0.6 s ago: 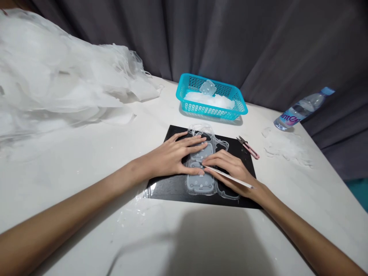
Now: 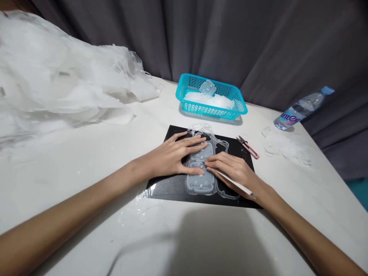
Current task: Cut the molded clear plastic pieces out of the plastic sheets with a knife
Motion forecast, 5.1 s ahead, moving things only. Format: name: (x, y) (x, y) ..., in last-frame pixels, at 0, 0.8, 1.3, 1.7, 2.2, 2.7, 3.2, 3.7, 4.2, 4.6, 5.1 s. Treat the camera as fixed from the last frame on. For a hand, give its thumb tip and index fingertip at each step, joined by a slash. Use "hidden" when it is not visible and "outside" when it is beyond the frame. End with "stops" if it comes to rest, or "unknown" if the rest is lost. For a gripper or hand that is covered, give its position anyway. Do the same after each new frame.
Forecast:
white craft knife: (229, 180) (229, 175) (228, 175) (230, 169) (234, 168) (245, 174) (252, 182) (248, 179) (235, 184) (238, 185) (241, 186)
molded clear plastic piece with trim: (202, 172) (202, 172) (202, 172) (203, 173) (202, 170) (207, 163) (208, 162) (208, 166) (213, 164) stops
left hand: (203, 176)/(209, 144) (201, 175)/(210, 144) (202, 174)/(210, 144) (202, 175)/(210, 143) (204, 170)/(208, 144) (209, 156)/(210, 152) (210, 156)/(208, 159) (211, 155)/(206, 157) (208, 160)/(211, 160) (208, 160)/(212, 160) (211, 162)/(210, 162)
right hand: (210, 171)/(207, 168) (211, 165)/(203, 151) (210, 166)/(203, 155) (215, 158)/(207, 148) (215, 157)/(209, 147) (222, 165)/(221, 150) (226, 170)/(224, 162) (240, 155)/(228, 149) (225, 159)/(224, 157) (227, 160)/(225, 156) (226, 162)/(224, 161)

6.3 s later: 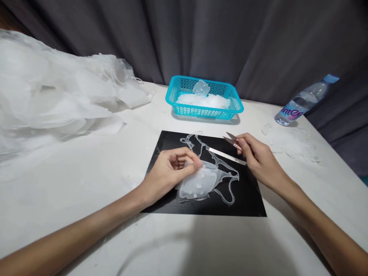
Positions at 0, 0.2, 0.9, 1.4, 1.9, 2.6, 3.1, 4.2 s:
pink thread snips: (236, 143) (223, 160) (219, 164) stops
right hand: (239, 140)/(234, 147) (222, 158)/(212, 161) (216, 163)/(204, 160) stops

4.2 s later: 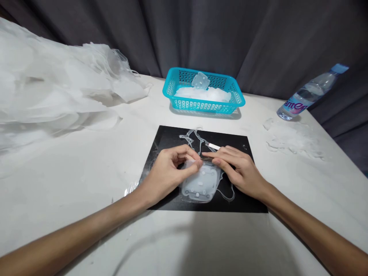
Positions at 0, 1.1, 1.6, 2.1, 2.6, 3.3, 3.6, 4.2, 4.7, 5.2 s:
pink thread snips: (216, 159) (224, 155) (226, 159) (226, 160) (225, 160) (219, 159) stops
left hand: (205, 163)/(200, 167) (206, 161)/(205, 159) (195, 146)/(192, 157) (203, 157)/(200, 166) (209, 165)/(201, 165) (209, 163)/(204, 163) (209, 165)/(203, 163) stops
right hand: (215, 161)/(201, 156) (215, 156)/(210, 153) (212, 164)/(214, 164) (211, 163)/(213, 164) (212, 164)/(212, 162) (215, 159)/(205, 155) stops

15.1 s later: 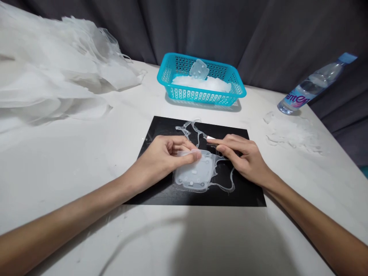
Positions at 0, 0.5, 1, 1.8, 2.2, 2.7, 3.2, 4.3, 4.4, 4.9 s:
pink thread snips: (220, 146) (217, 150) (217, 150) (231, 132) (232, 135) (237, 133) stops
molded clear plastic piece with trim: (194, 170) (194, 170) (194, 171) (194, 171) (193, 171) (197, 168) (205, 155) (203, 156) (202, 154) (194, 162)
left hand: (205, 158)/(198, 158) (204, 158)/(198, 158) (203, 158)/(197, 158) (204, 154)/(196, 159) (205, 155)/(197, 157) (204, 158)/(197, 144) (195, 160)/(162, 191) (172, 118)/(168, 149) (175, 124)/(169, 163) (192, 137)/(196, 135)
right hand: (218, 148)/(206, 140) (215, 152)/(204, 145) (215, 152)/(203, 145) (226, 133)/(221, 127) (225, 136)/(224, 129) (212, 159)/(204, 152) (225, 152)/(216, 141) (221, 146)/(213, 154) (220, 146)/(210, 152) (215, 156)/(203, 143)

